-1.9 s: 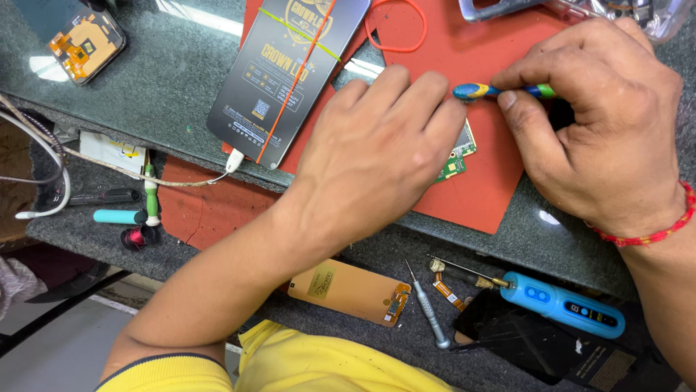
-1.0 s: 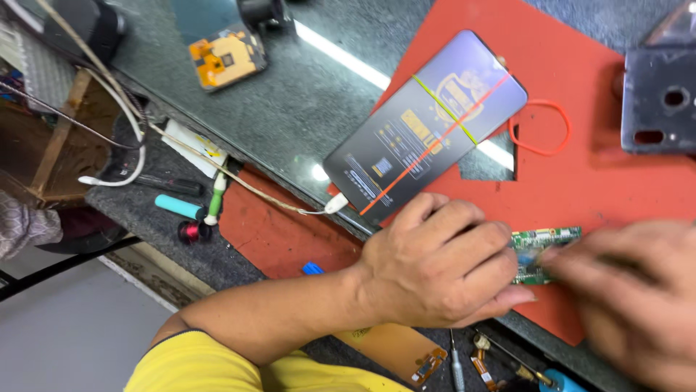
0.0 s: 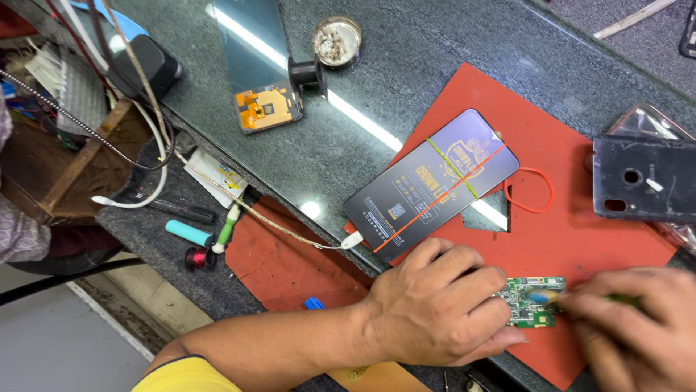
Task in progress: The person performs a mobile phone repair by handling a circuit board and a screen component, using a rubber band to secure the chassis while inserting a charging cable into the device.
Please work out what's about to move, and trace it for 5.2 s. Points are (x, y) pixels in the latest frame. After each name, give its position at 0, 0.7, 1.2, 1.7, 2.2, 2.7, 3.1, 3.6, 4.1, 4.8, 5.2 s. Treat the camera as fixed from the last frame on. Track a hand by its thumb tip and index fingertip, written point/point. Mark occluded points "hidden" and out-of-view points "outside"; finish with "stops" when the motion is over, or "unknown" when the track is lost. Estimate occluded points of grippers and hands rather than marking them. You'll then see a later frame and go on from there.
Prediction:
black phone with Crown LCD screen and rubber bands: (432, 185) (432, 185) (432, 185) (455, 230) (444, 237) (448, 306) (457, 337) (445, 317) (343, 243) (280, 270) (279, 269)
blue and green toothbrush: (611, 298) (595, 310) (626, 295) outside outside outside outside stops
left hand: (517, 337)/(477, 313) (524, 343)/(489, 314) (541, 368)/(514, 331) (430, 318)/(422, 224) (417, 326)/(400, 217) (408, 384)/(385, 315) outside/(407, 356) outside/(395, 320) (326, 380)/(342, 243) outside/(314, 263) outside/(312, 257)
right hand: (569, 311)/(566, 297) (558, 314)/(561, 302) (598, 297)/(608, 293) outside outside outside outside/(420, 366) outside/(406, 349) (330, 378)/(333, 364) (314, 390)/(315, 388) outside/(311, 386)

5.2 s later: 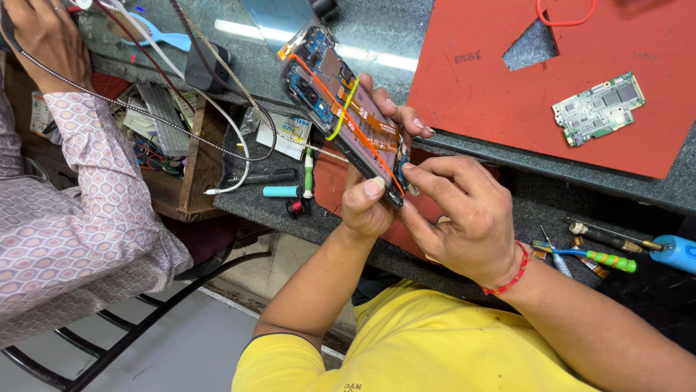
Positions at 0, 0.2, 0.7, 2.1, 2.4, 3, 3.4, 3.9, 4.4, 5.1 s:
black phone with Crown LCD screen and rubber bands: (347, 111) (359, 117) (468, 79) (463, 110) (465, 115) (463, 122) (455, 124) (451, 120) (441, 119) (447, 127)
left hand: (377, 184)/(369, 84) (387, 185)/(376, 89) (440, 155)/(408, 86) (442, 173)/(438, 140) (436, 185)/(434, 156) (442, 191)/(432, 150) (437, 188)/(416, 135) (469, 192)/(390, 145) (441, 187)/(366, 136) (448, 195)/(416, 157)
right hand: (405, 201)/(406, 170) (421, 188)/(420, 168) (477, 169)/(488, 158) (464, 186)/(472, 159) (458, 193)/(461, 170) (457, 196)/(463, 161) (450, 201)/(465, 159) (445, 198)/(459, 164) (456, 206)/(446, 163) (460, 222)/(434, 171)

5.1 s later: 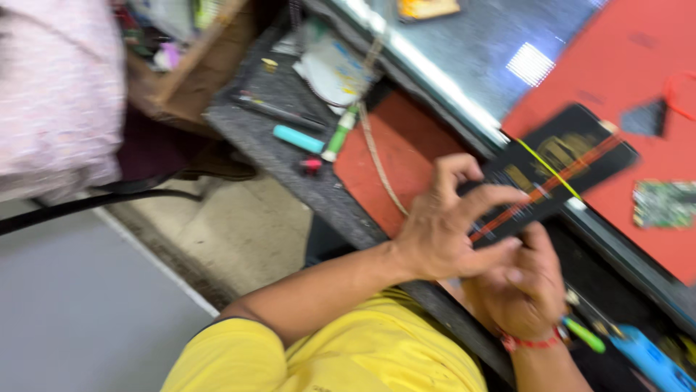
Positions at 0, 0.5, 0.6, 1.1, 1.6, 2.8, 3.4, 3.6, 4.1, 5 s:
black phone with Crown LCD screen and rubber bands: (542, 176) (543, 183) (533, 180) (511, 177) (513, 183) (524, 201) (524, 239) (524, 243) (534, 234) (532, 258)
left hand: (509, 244)/(508, 196) (515, 260)/(524, 209) (507, 258)/(514, 214) (492, 242)/(509, 193) (495, 255)/(497, 202) (462, 239)/(500, 210) (465, 279)/(514, 232) (466, 286)/(509, 242) (461, 269)/(514, 222) (465, 300)/(517, 258)
right hand: (510, 277)/(502, 213) (517, 271)/(521, 215) (505, 256)/(507, 226) (480, 246)/(478, 224) (480, 248)/(482, 225) (548, 236)/(565, 233) (544, 239)/(563, 240) (546, 246)/(561, 249) (578, 263)/(629, 237) (574, 261)/(616, 229)

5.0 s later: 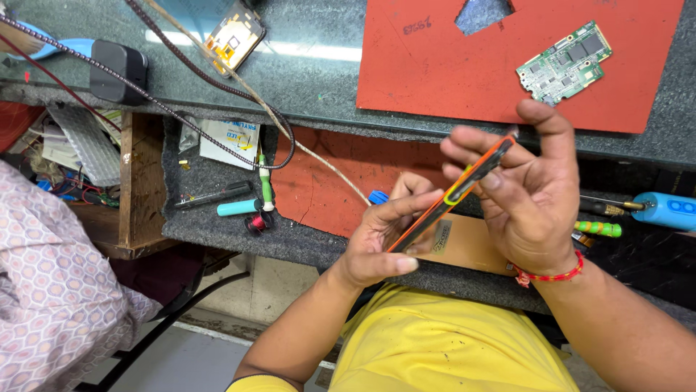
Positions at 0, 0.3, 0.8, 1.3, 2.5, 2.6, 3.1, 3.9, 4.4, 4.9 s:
black phone with Crown LCD screen and rubber bands: (449, 196) (426, 157) (437, 154) (461, 140) (440, 101) (440, 101) (451, 102) (455, 99) (454, 100) (447, 96)
left hand: (403, 272)/(433, 205) (434, 226)/(403, 175) (428, 212)/(393, 183) (407, 221)/(383, 161) (409, 175)/(423, 158) (410, 174)/(424, 157) (414, 178)/(430, 160) (415, 180)/(428, 158) (415, 178)/(429, 156) (410, 176)/(421, 155)
right hand: (492, 174)/(525, 112) (444, 208)/(435, 170) (413, 228)/(409, 185) (428, 213)/(425, 176) (441, 198)/(433, 136) (448, 204)/(436, 136) (456, 196)/(442, 138) (446, 193)/(444, 140) (447, 189)/(444, 137) (509, 141)/(521, 133)

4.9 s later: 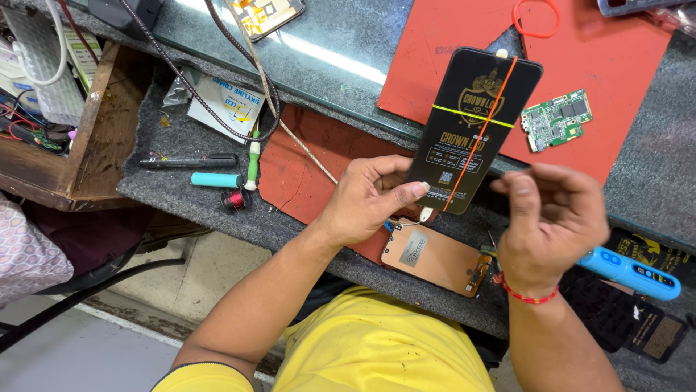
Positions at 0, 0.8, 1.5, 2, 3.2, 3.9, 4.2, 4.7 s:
right hand: (516, 179)/(526, 175) (500, 201)/(528, 195) (454, 208)/(481, 172) (453, 209)/(481, 174) (455, 210)/(483, 175) (446, 210)/(477, 171) (449, 211)/(476, 172) (451, 206)/(459, 180)

